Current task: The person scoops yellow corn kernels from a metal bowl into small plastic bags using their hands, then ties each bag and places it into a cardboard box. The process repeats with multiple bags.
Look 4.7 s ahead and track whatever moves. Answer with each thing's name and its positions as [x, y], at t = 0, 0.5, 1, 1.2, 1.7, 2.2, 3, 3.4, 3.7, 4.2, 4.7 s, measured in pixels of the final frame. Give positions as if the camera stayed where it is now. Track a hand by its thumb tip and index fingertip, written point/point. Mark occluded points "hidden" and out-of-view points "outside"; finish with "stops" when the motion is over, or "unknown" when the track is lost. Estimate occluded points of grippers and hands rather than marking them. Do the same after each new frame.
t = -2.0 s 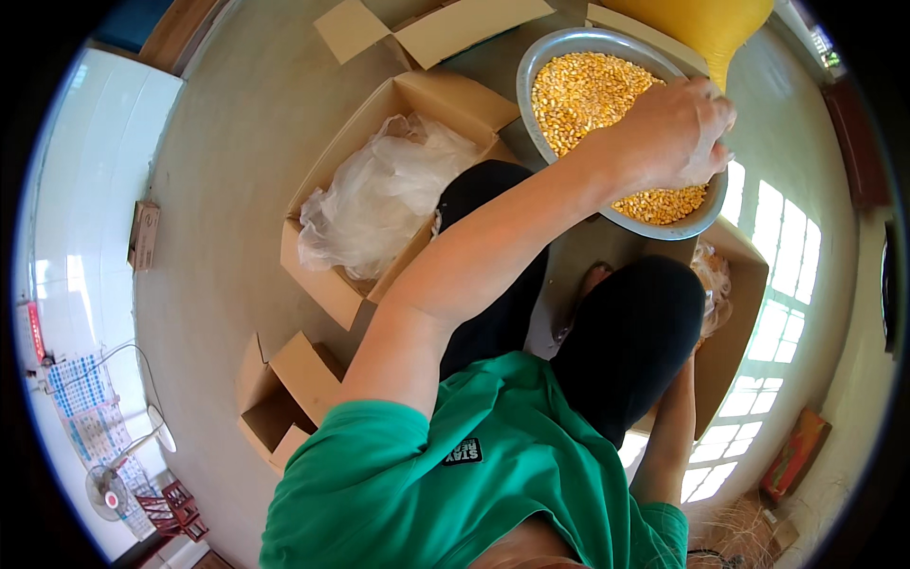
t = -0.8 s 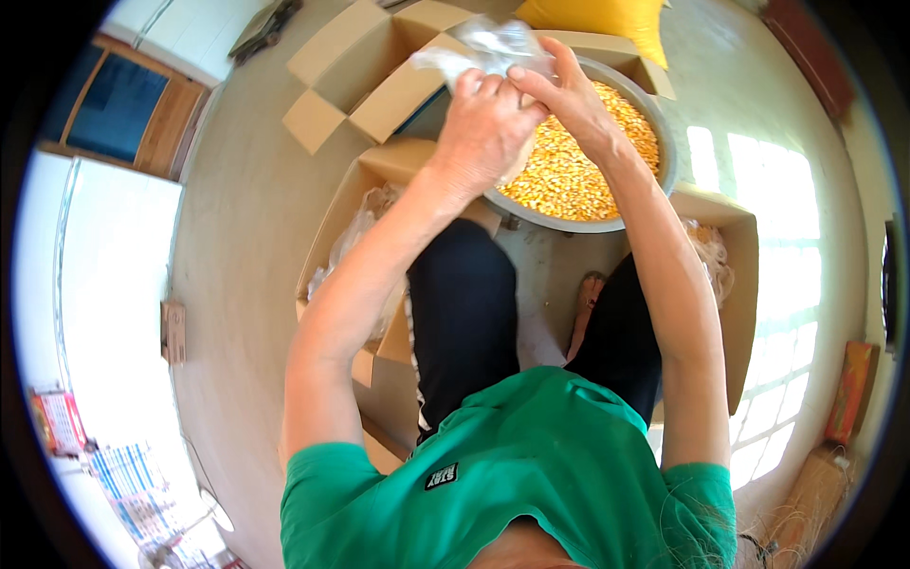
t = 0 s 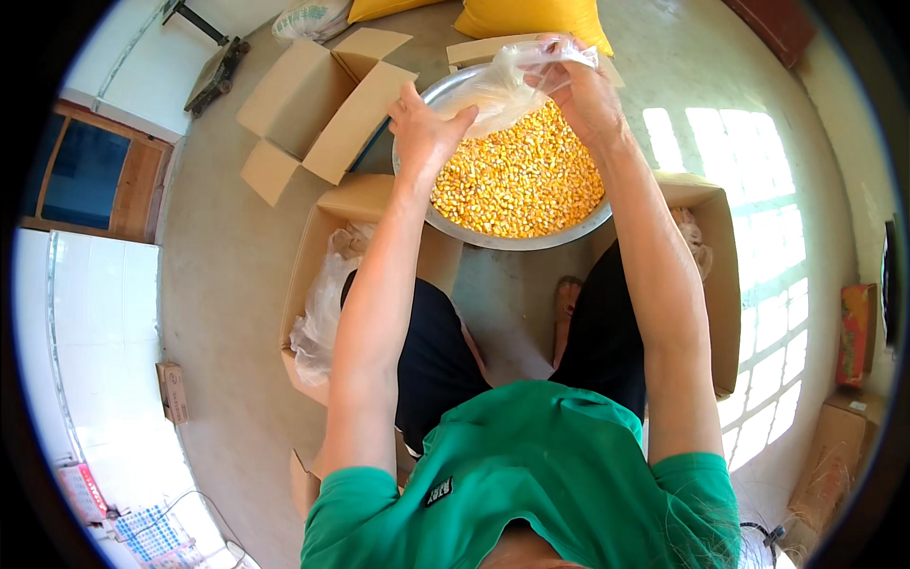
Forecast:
clear plastic bag: [500, 85] [477, 109] [473, 133] [495, 127] [474, 122] [435, 94] [466, 105] [480, 107] [487, 112] [481, 131] [477, 124]
left hand: [466, 110]/[419, 89] [396, 86]/[398, 90] [440, 87]/[433, 94] [460, 125]/[449, 129] [428, 91]/[435, 95] [368, 90]/[387, 97] [405, 90]/[423, 99] [418, 93]/[439, 107] [428, 101]/[445, 113] [444, 112]/[460, 127] [445, 120]/[447, 134]
right hand: [561, 47]/[545, 42] [532, 96]/[541, 78] [514, 120]/[514, 113] [551, 95]/[546, 87] [487, 138]/[490, 128] [506, 61]/[498, 80] [485, 153]/[492, 136] [485, 178]/[497, 169] [502, 176]/[514, 173] [495, 124]/[500, 138] [472, 102]/[474, 102]

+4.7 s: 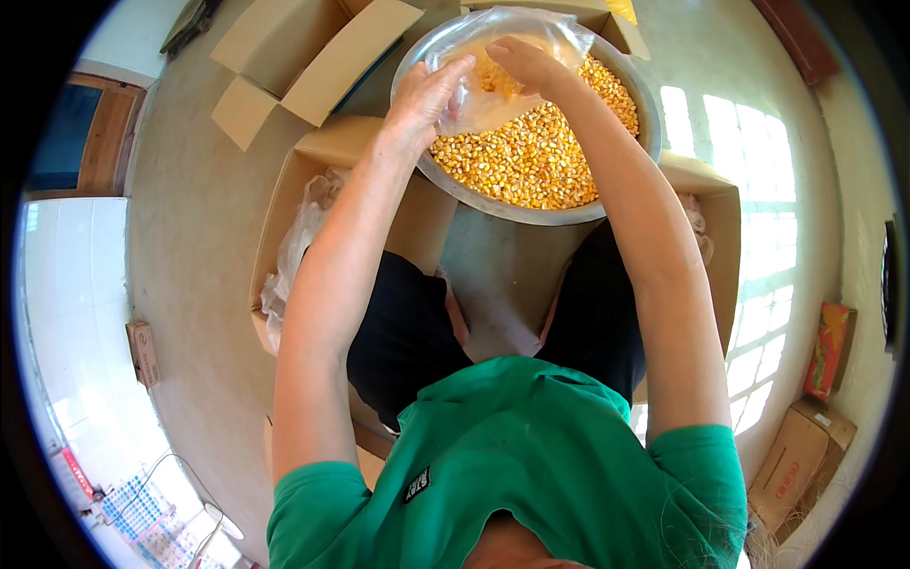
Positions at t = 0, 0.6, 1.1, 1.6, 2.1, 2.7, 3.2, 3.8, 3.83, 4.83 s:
clear plastic bag: [500, 71] [505, 75] [520, 72] [522, 73] [523, 73] [520, 76] [514, 82] [519, 85] [520, 85] [536, 80]
left hand: [464, 61]/[462, 77] [472, 79]/[457, 86] [478, 63]/[466, 84] [479, 62]/[469, 84] [482, 66]/[469, 86] [476, 80]/[462, 93] [470, 87]/[457, 94] [478, 82]/[463, 97] [480, 82]/[465, 97] [482, 69]/[465, 94]
right hand: [491, 46]/[491, 47] [526, 35]/[522, 45] [575, 102]/[578, 108] [528, 130]/[542, 119] [508, 164]/[530, 149] [530, 125]/[540, 131] [483, 57]/[484, 70] [545, 44]/[545, 46] [545, 45]/[544, 48] [571, 114]/[580, 99]

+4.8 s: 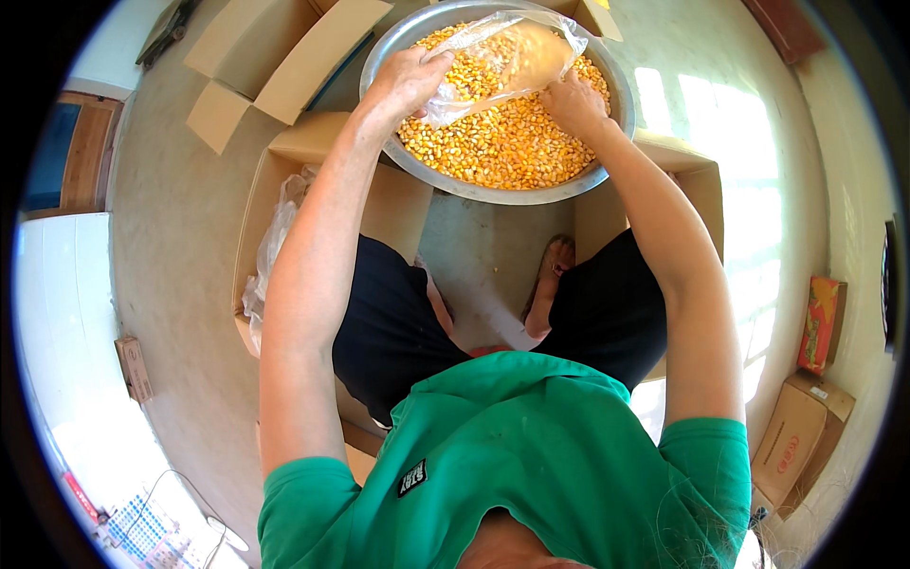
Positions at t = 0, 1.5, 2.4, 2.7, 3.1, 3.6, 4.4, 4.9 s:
clear plastic bag: [506, 63] [501, 59] [485, 65] [481, 63] [504, 59] stops
right hand: [545, 97]/[554, 83] [505, 99]/[522, 116] [502, 29]/[507, 38] [507, 27]/[504, 54] [481, 133]/[485, 131] [490, 152]/[490, 144] [478, 159]/[500, 149] [489, 152]/[500, 148]

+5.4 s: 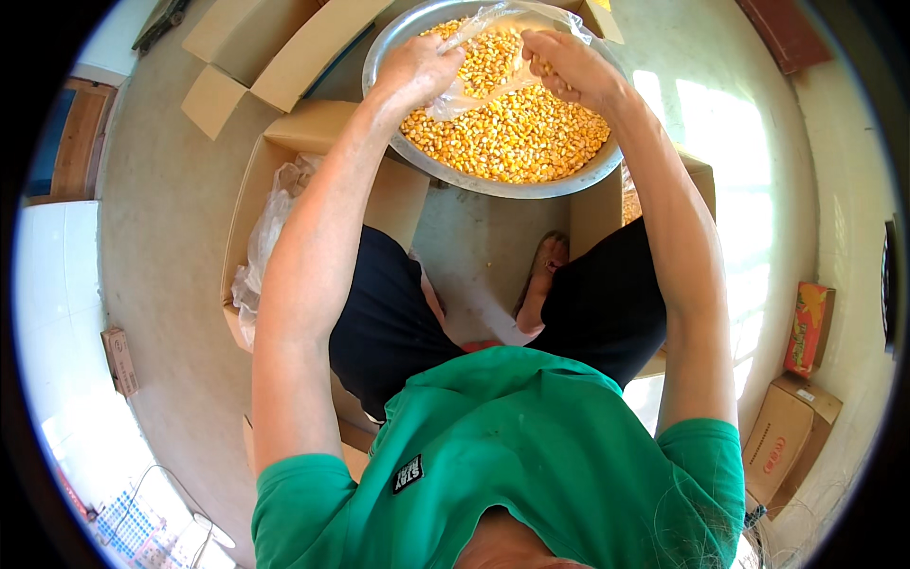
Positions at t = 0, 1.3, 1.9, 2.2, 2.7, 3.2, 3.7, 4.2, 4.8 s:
right hand: [523, 42]/[526, 59] [446, 154]/[439, 150] [508, 151]/[511, 148] [534, 127]/[536, 120] [490, 152]/[510, 143] [506, 143]/[509, 139] [508, 73]/[516, 93] [489, 22]/[499, 44] [512, 49]/[513, 52]

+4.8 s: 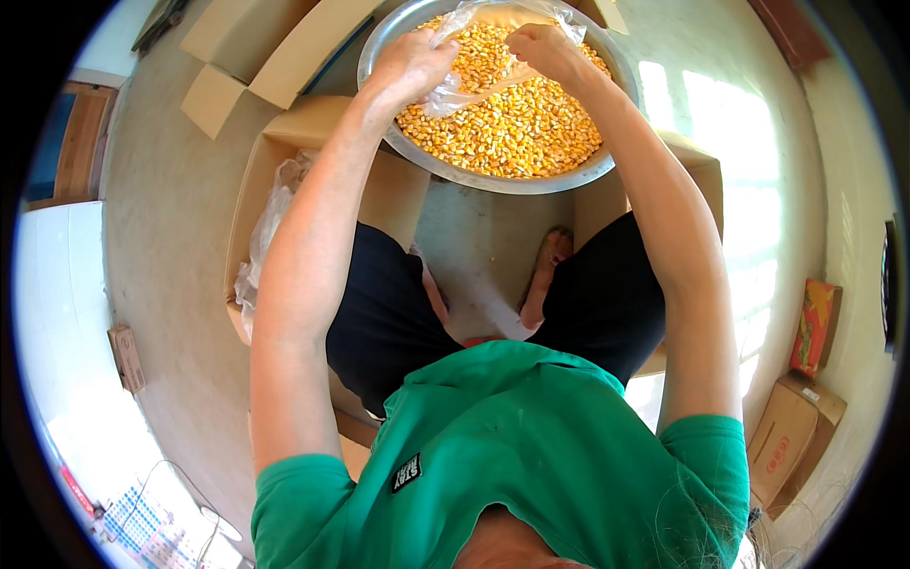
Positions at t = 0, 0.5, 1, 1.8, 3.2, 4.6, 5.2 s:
right hand: [511, 41]/[513, 44] [522, 54]/[519, 74] [485, 166]/[490, 161] [526, 127]/[537, 123] [482, 35]/[485, 51] [516, 24]/[514, 44] [538, 88]/[549, 84]

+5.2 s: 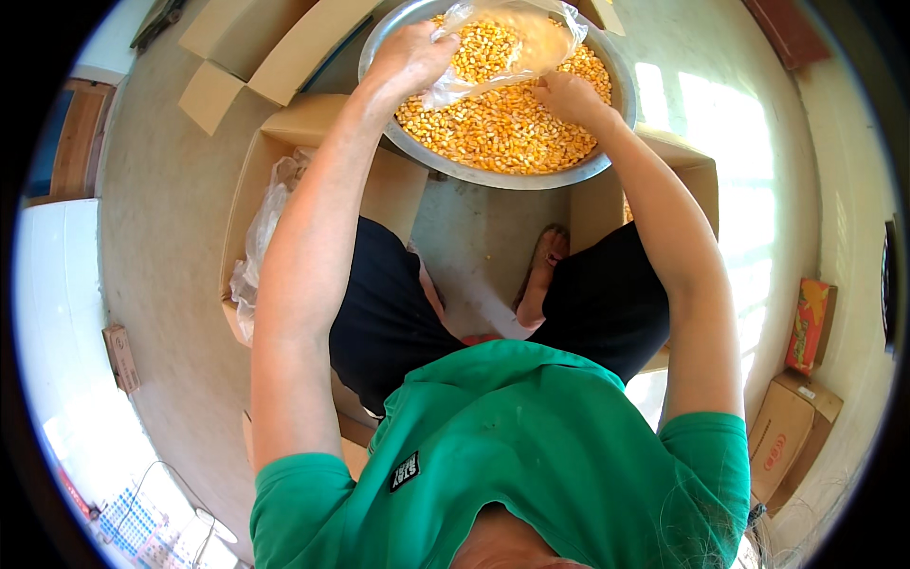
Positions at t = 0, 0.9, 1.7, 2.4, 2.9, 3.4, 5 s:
clear plastic bag: [502, 48] [503, 50] [504, 49] [488, 54] [482, 57] [506, 49] [502, 50]
right hand: [535, 88]/[546, 84] [475, 155]/[488, 143] [497, 129]/[509, 128] [491, 17]/[487, 32] [486, 30]/[483, 38] [564, 94]/[571, 95] [499, 142]/[516, 141]

